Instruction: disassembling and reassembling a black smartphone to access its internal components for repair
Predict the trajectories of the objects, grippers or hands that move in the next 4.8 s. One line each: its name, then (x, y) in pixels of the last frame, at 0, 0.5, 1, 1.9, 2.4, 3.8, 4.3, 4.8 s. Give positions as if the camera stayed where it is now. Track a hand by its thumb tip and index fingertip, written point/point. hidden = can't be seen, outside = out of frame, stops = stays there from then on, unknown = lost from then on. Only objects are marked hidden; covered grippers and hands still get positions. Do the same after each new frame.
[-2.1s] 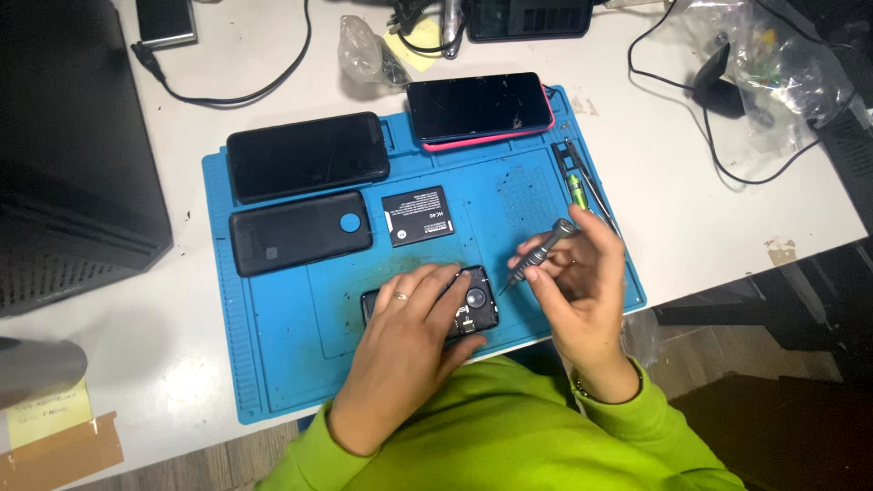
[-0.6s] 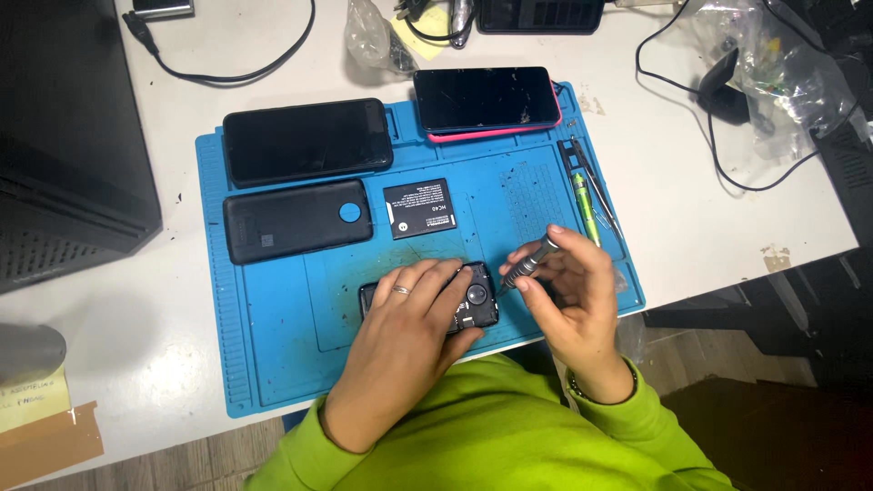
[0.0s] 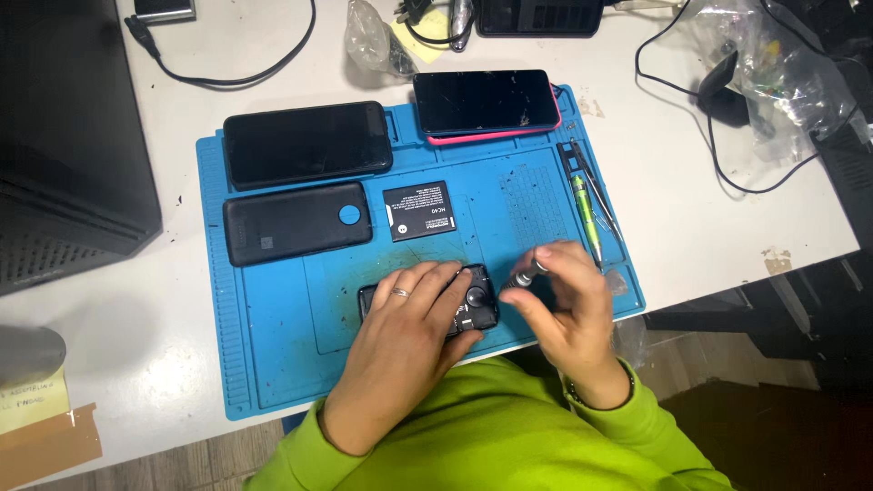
right hand: (507, 296)/(540, 253) (506, 296)/(534, 248) (518, 302)/(535, 255) (527, 288)/(535, 242) (536, 284)/(537, 252) (544, 285)/(544, 252) (542, 285)/(550, 247) (531, 285)/(548, 236)

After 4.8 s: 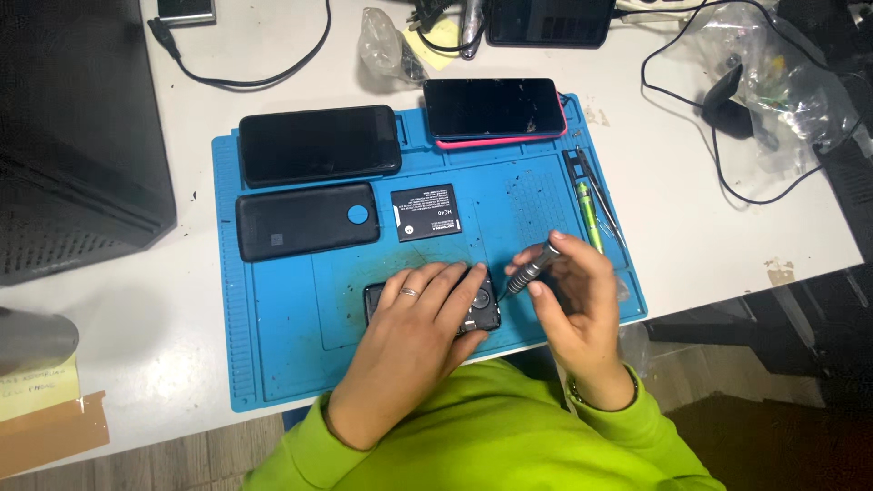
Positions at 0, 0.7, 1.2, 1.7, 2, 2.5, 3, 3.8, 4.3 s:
right hand: (535, 287)/(553, 239) (521, 291)/(554, 244) (523, 291)/(552, 244) (531, 295)/(547, 252) (519, 299)/(551, 254) (523, 298)/(555, 258) (522, 297)/(554, 257) (517, 301)/(546, 245) (520, 293)/(542, 244)

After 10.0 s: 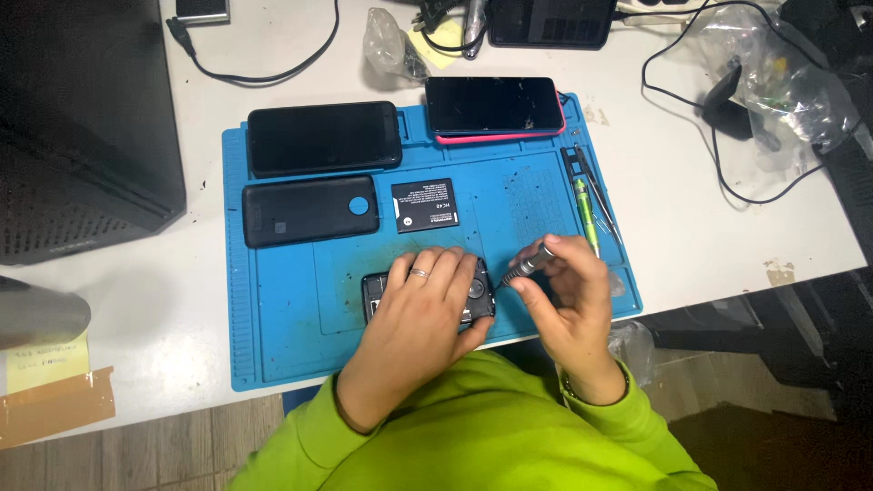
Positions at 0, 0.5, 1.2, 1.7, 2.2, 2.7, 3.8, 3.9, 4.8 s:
right hand: (518, 280)/(549, 237) (520, 279)/(543, 237) (513, 285)/(538, 234) (505, 294)/(538, 249) (509, 290)/(534, 244) (504, 295)/(538, 240) (507, 286)/(532, 238) (526, 283)/(531, 246) (519, 280)/(537, 232)

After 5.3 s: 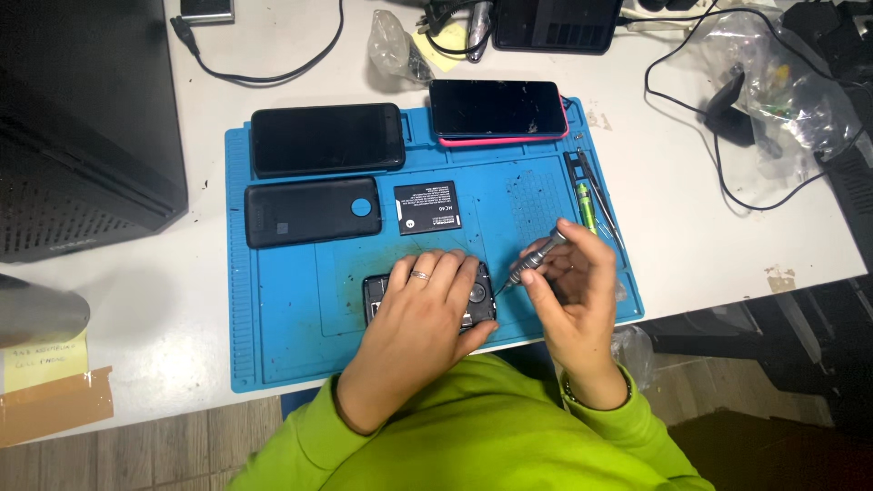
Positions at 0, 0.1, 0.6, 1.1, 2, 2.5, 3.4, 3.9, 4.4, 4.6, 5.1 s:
silver precision screwdriver: (531, 259) (530, 260) (529, 263) (526, 267) (527, 268) (529, 269) (555, 300) (552, 331) (521, 345) (513, 341) (514, 342)
right hand: (530, 271)/(567, 222) (528, 272)/(563, 222) (524, 276)/(561, 227) (523, 281)/(559, 232) (522, 282)/(558, 234) (524, 283)/(560, 235) (545, 312)/(574, 270) (535, 340)/(553, 327) (531, 371)/(520, 356) (523, 375)/(515, 368) (519, 366)/(516, 366)

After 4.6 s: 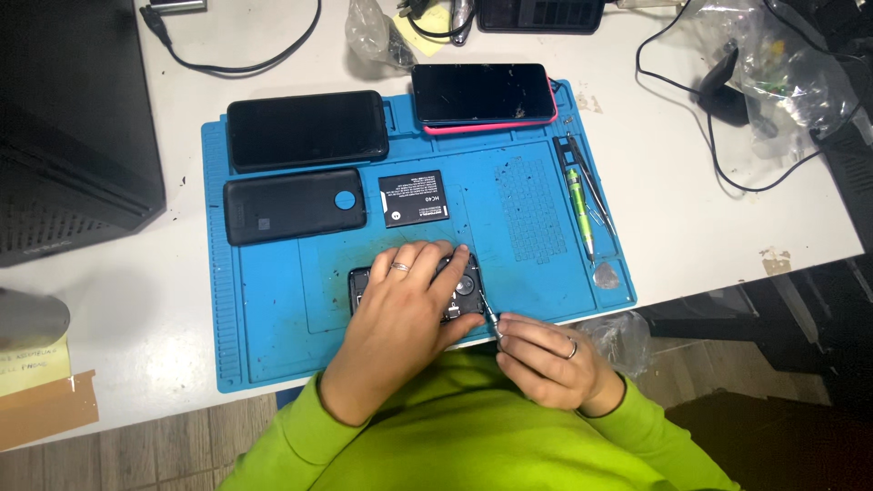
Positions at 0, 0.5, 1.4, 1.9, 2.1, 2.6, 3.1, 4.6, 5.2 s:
silver precision screwdriver: (501, 333) (503, 334) (514, 341) (569, 301) (576, 291) (573, 275) (573, 276) (581, 270) (580, 271)
left hand: (481, 317)/(465, 251) (483, 315)/(461, 251) (485, 322)/(463, 254) (480, 305)/(476, 301) (484, 303)/(488, 297) (492, 296)/(498, 289) (492, 297)/(491, 298) (452, 206)/(448, 205) (460, 205)/(459, 206)
right hand: (511, 367)/(503, 360) (507, 358)/(504, 358) (507, 347)/(515, 347) (545, 301)/(574, 295) (554, 286)/(582, 282) (553, 269)/(584, 265) (553, 273)/(585, 269) (565, 266)/(593, 264) (563, 265)/(595, 258)

